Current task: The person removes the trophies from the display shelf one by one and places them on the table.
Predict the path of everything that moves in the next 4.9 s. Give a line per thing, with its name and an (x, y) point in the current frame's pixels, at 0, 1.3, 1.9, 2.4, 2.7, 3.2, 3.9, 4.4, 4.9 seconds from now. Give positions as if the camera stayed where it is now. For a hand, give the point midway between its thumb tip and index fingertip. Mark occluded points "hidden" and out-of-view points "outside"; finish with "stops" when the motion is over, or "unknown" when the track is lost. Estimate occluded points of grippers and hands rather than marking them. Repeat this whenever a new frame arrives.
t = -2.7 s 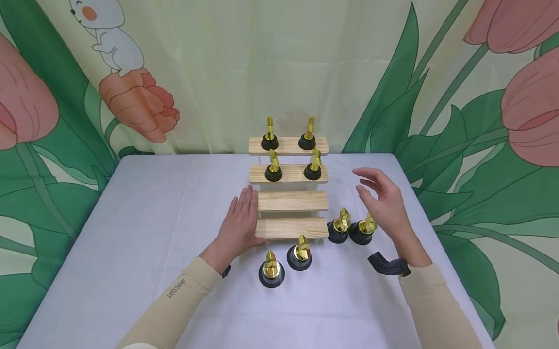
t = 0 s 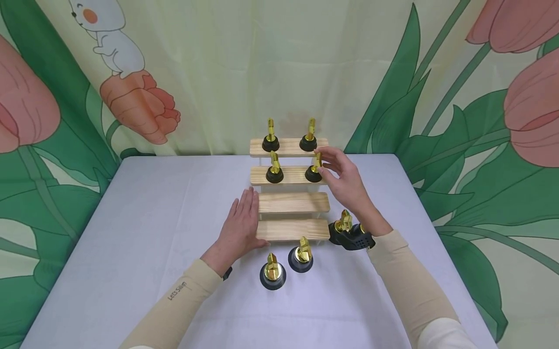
small gold trophy with black base: (314, 170) (325, 171) (336, 174) (341, 178) (341, 181) (341, 188) (337, 195) stops
right hand: (320, 159) (333, 160) (343, 161) (348, 164) (349, 168) (348, 177) (343, 186) (342, 189) (340, 190)

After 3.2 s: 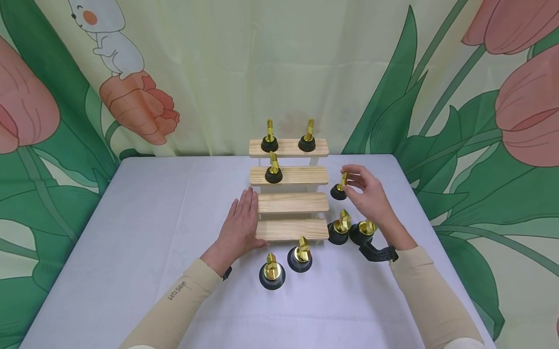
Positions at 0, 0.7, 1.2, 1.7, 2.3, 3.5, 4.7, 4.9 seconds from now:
small gold trophy with black base: (340, 188) (335, 195) stops
right hand: (346, 177) (341, 186) (340, 189) (338, 190) (337, 191) (342, 184) (326, 170) (321, 169)

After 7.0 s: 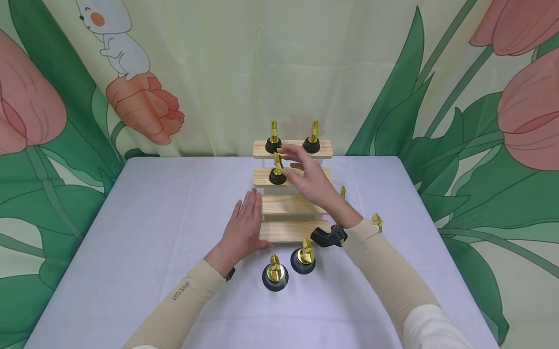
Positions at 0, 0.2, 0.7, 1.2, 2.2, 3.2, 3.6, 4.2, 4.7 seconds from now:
small gold trophy with black base: (278, 172) (278, 171) (277, 172) (279, 172) (292, 173) (307, 173) (315, 173) (331, 171) (344, 171)
right hand: (284, 158) (283, 159) (281, 161) (282, 160) (295, 162) (311, 162) (320, 162) (338, 159) (353, 159)

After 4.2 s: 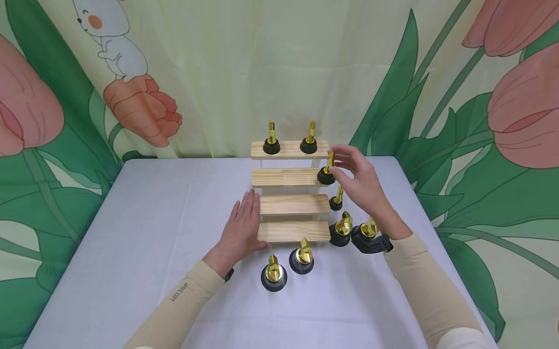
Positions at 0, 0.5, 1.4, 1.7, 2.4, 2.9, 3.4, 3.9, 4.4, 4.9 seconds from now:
small gold trophy with black base: (328, 171) (340, 171) (356, 182) (358, 186) (360, 194) (362, 199) (362, 203) stops
right hand: (334, 159) (349, 159) (365, 170) (366, 174) (367, 184) (369, 188) (369, 193) (371, 194) stops

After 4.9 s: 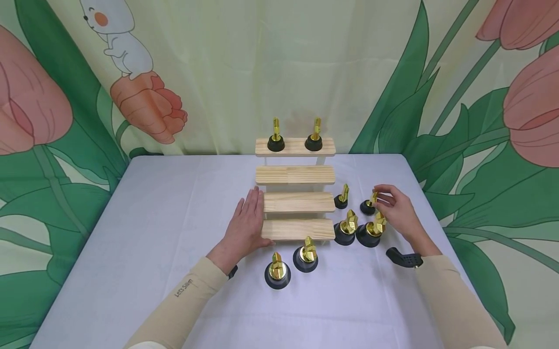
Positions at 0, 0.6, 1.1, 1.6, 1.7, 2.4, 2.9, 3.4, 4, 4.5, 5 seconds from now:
right hand: (378, 196) (382, 193) (382, 187) (377, 177) (375, 173) (355, 156) (346, 145) (336, 133) (327, 126) (320, 125) (319, 126)

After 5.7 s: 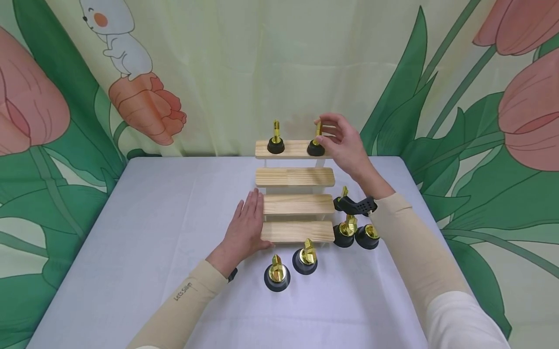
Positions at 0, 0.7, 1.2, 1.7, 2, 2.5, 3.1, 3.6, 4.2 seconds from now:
small gold trophy with black base: (316, 142) (321, 145) (327, 153) (334, 159) (338, 164) (345, 172) (350, 182) (351, 190) (352, 204)
right hand: (321, 127) (325, 129) (332, 137) (341, 143) (347, 147) (356, 156) (361, 167) (364, 176) (364, 192)

